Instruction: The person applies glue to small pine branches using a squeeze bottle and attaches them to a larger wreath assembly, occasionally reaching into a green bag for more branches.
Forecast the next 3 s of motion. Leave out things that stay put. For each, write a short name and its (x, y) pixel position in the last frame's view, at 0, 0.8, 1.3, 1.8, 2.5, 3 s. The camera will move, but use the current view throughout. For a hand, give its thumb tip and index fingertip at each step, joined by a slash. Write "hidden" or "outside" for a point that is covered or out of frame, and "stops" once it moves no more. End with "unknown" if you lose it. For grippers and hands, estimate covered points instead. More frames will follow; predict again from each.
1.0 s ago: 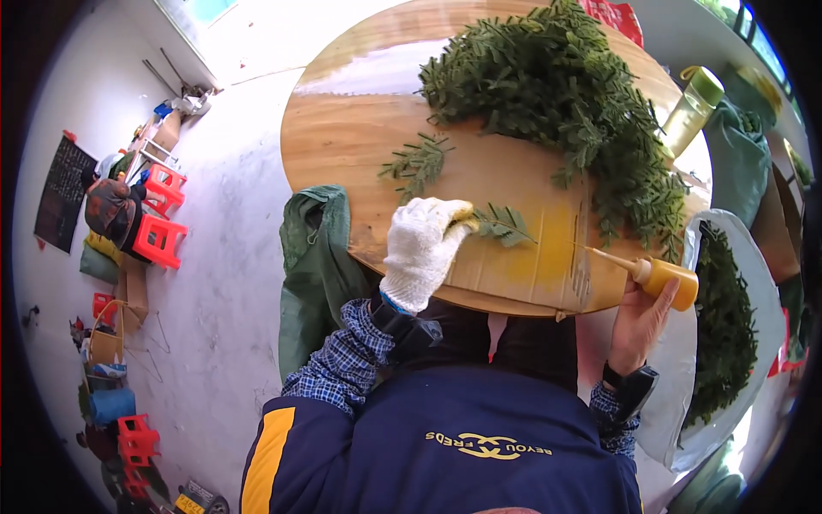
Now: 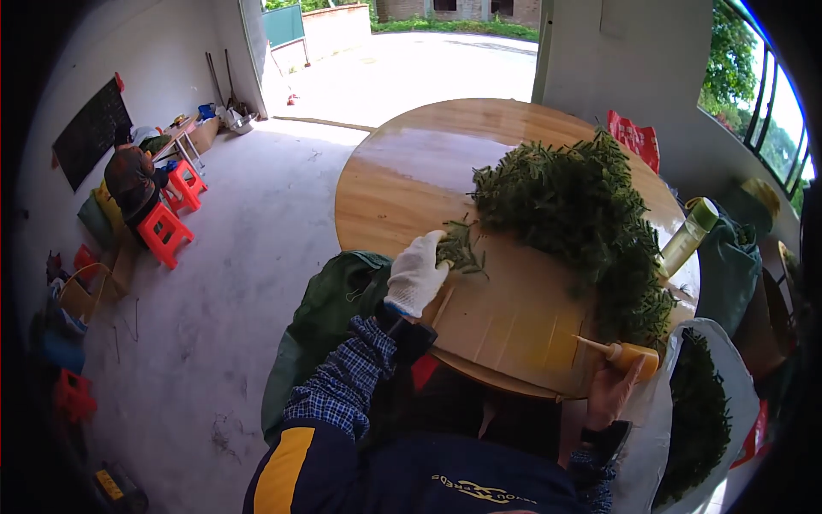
yellow glue squeeze bottle: (629, 359) (646, 334) (655, 329) (653, 329) (657, 342) (630, 355)
green woven sack: (327, 321) (327, 321) (345, 355) (326, 356) (335, 350) (336, 361)
left hand: (445, 264)/(438, 235) (329, 388)/(314, 365) (281, 425)/(253, 416) (243, 340)/(240, 330) (245, 366)/(238, 357) (165, 252)/(168, 233)
right hand: (642, 362)/(631, 346) (661, 332)/(646, 320) (668, 327)/(652, 317) (669, 326)/(654, 316) (672, 345)/(659, 328) (646, 360)/(634, 343)

